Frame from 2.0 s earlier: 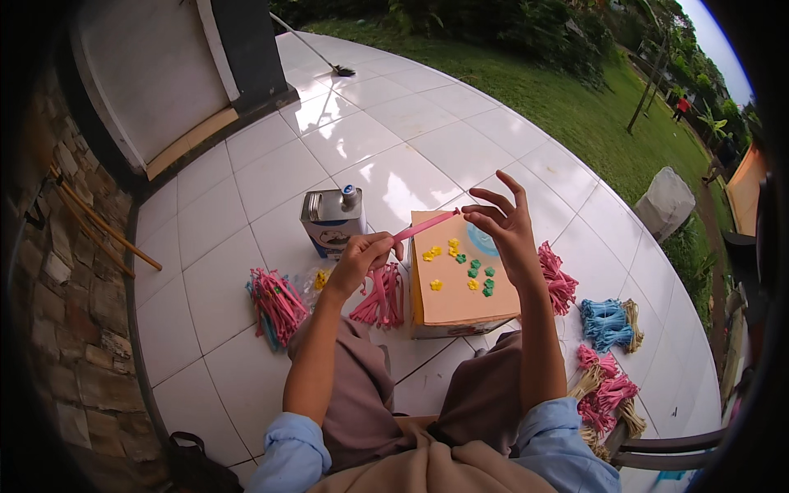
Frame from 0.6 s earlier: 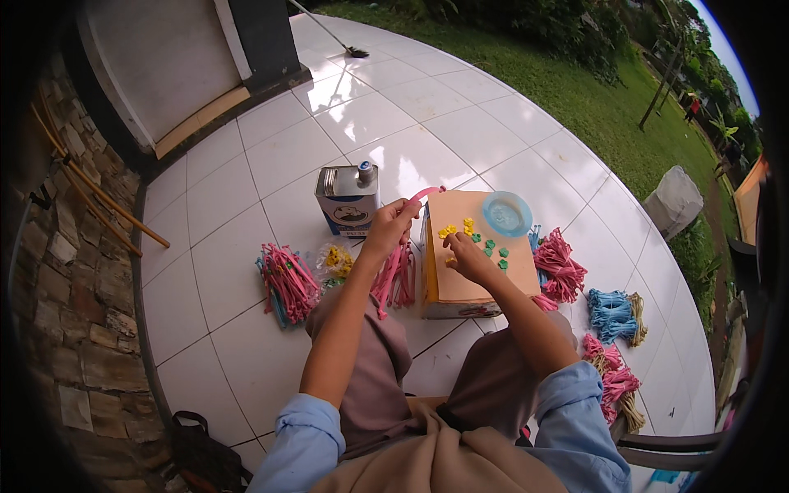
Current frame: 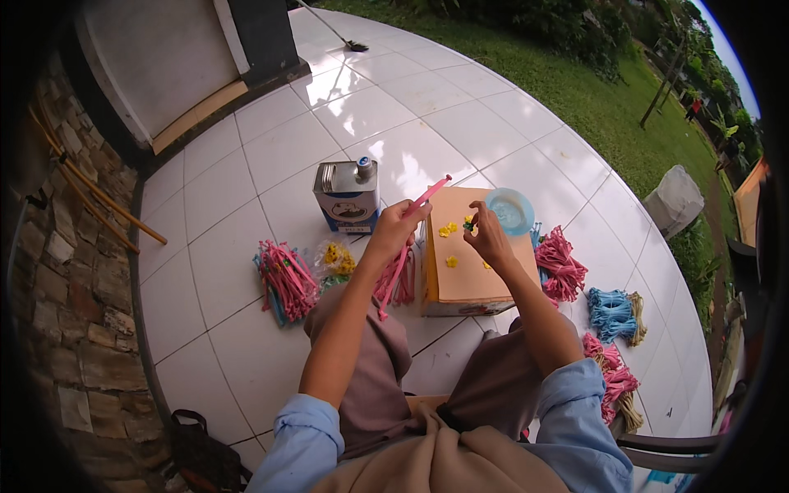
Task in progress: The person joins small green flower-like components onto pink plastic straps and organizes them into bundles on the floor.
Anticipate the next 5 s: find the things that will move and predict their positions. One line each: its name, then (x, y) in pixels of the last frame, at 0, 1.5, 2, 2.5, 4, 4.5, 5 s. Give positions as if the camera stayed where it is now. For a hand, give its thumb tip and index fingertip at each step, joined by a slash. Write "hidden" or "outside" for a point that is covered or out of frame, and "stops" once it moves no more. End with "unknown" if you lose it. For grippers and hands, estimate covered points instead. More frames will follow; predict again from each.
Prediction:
pair of pink plastic straps: (407, 214) (429, 203) (426, 203) (428, 200) (421, 240) (379, 204) (384, 208)
small green flower: (470, 226) (444, 193) (444, 194) (440, 193) hidden hidden hidden
small yellow flower: (451, 261) (451, 261) (451, 261) (451, 261) (451, 261) (450, 260) (459, 213)
left hand: (429, 205)/(427, 218) (433, 200)/(442, 197) (437, 203)/(438, 199) (433, 202)/(437, 211) (416, 239)/(435, 215) (381, 194)/(391, 186) (387, 196)/(391, 200)
right hand: (470, 231)/(471, 207) (456, 192)/(482, 179) (454, 192)/(480, 182) (450, 192)/(475, 184) (440, 226)/(439, 206) (451, 266)/(450, 249) (466, 213)/(470, 193)

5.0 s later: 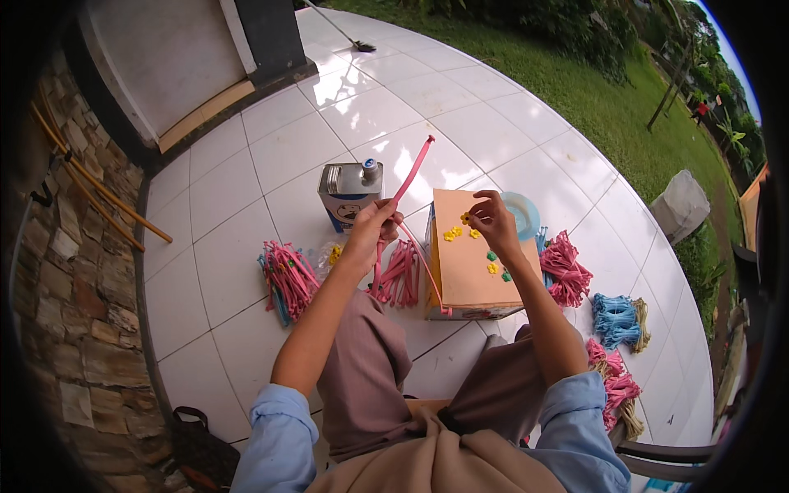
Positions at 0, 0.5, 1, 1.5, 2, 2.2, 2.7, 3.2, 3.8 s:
pair of pink plastic straps: (390, 212) (409, 202) (416, 224) (408, 224) (405, 215) (417, 217) (430, 223) stops
small yellow flower: (466, 217) (483, 194) (478, 195) (583, 163) (545, 166) (518, 180) (458, 201) (456, 201) (446, 199)
left hand: (393, 200)/(397, 204) (412, 197)/(420, 189) (422, 224)/(418, 213) (427, 220)/(407, 231) (420, 207)/(396, 225) (436, 208)/(411, 227) (448, 214)/(425, 232) (446, 215)/(425, 233) (440, 210)/(414, 231)
right hand: (472, 217)/(477, 197) (491, 195)/(498, 170) (484, 195)/(498, 166) (589, 171)/(613, 165) (550, 172)/(572, 158) (526, 179)/(542, 161) (466, 198)/(487, 183) (461, 199)/(484, 185) (460, 197)/(491, 182)

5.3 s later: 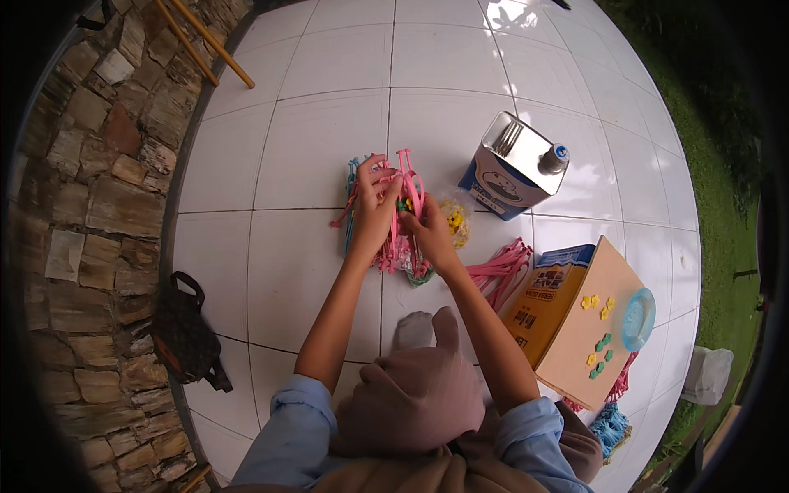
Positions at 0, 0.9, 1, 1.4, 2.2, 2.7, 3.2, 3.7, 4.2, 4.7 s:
pair of pink plastic straps: (404, 201) (383, 205) (383, 205) (383, 205) hidden hidden hidden hidden hidden hidden
small green flower: (408, 205) (393, 197) (393, 197) (393, 197) hidden hidden hidden hidden hidden hidden
pair of pink plastic straps: hidden (502, 266) (503, 266) (543, 251) (626, 330) (606, 345) (619, 345) (614, 325) (606, 347) (598, 351)
left hand: (399, 177)/(382, 160) (492, 273)/(505, 255) (491, 274)/(506, 257) (525, 255)/(554, 238) (653, 335)/(639, 307) (607, 344)/(604, 329) (613, 356)/(600, 329) (628, 303)/(628, 308) (605, 339)/(590, 354) (609, 347)/(601, 361)
right hand: (398, 216)/(407, 195) (501, 279)/(517, 273) (503, 278)/(518, 272) (542, 270)/(575, 264) (636, 409)/(673, 352) (656, 377)/(673, 357) (651, 393)/(678, 370) (660, 380)/(690, 370) (669, 382)/(695, 350) (669, 371)/(680, 341)

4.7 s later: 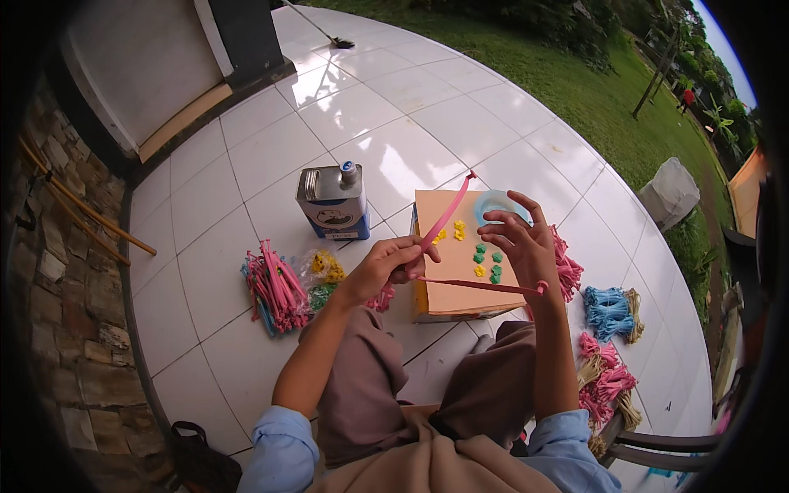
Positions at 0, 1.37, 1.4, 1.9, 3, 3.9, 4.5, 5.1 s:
pair of pink plastic straps: (415, 256) (414, 242) (414, 242) (418, 250) (426, 256) (425, 252) (395, 213) (424, 242)
small green flower: (478, 258) (477, 256) (477, 256) (458, 236) (446, 224) (443, 232) (404, 182) hidden
left hand: (418, 247)/(432, 261) (421, 232)/(435, 244) (422, 232)/(434, 244) (449, 242)/(443, 240) unknown
right hand: (508, 216)/(510, 193) (477, 262)/(478, 240) (477, 262)/(477, 240) (464, 236)/(472, 206) (453, 222)/(474, 187) (446, 232)/(456, 187) (521, 190)/(532, 158) (415, 232)/(404, 227)

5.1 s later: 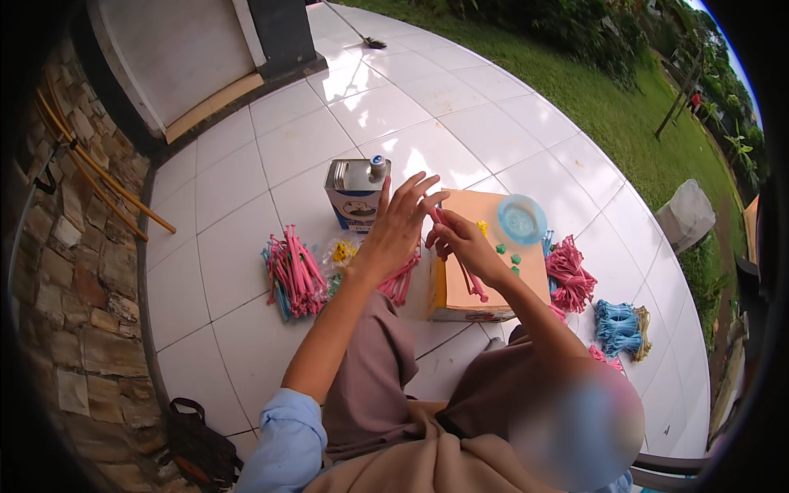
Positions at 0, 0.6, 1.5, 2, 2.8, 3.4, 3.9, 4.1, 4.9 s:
pair of pink plastic straps: (446, 234) (426, 216) (420, 223) (426, 212) (438, 219) (432, 225) stops
small yellow flower: (495, 268) (495, 268) (504, 225) (531, 190) (482, 205) (473, 213) (464, 212) stops
left hand: (416, 212)/(444, 187) (421, 216)/(429, 212) (418, 209)/(431, 219) (437, 216)/(435, 219) (448, 224)/(443, 227) (453, 229)/(430, 232) stops
right hand: (438, 224)/(428, 220) (499, 240)/(494, 223) (508, 229)/(508, 213) (538, 189)/(541, 176) (491, 206)/(496, 184) (476, 213)/(492, 190) (469, 211)/(486, 193) (469, 210)/(487, 192) (464, 205)/(503, 172)

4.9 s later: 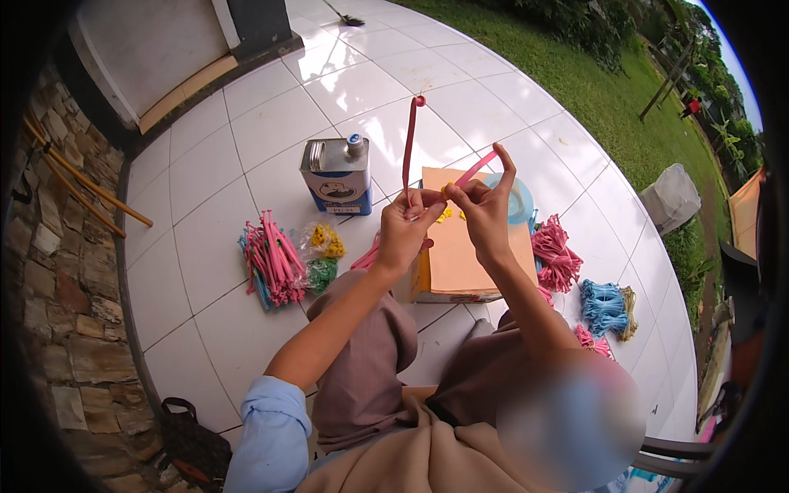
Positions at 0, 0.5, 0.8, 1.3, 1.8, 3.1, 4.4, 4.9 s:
pair of pink plastic straps: (415, 207) (442, 209) (377, 211) (297, 223) (259, 239) (280, 238) hidden hidden
small yellow flower: (446, 191) (410, 202) (387, 208) (312, 222) (264, 245) hidden hidden hidden
pair of pink plastic straps: hidden hidden hidden hidden hidden (372, 212) (416, 194) (404, 192)
left hand: (443, 210)/(413, 218) (446, 217)/(435, 194) (383, 160)/(366, 154) (282, 204)/(267, 194) (269, 260)/(258, 252) (370, 223)/(362, 214) (414, 202)/(402, 190) (414, 177)/(406, 186)
right hand: (450, 187)/(491, 151) (469, 174)/(498, 136) (510, 149)/(527, 142) (306, 237)/(308, 220) (285, 255)/(278, 225) (375, 213)/(400, 189) (497, 176)/(507, 134) (488, 174)/(505, 133)

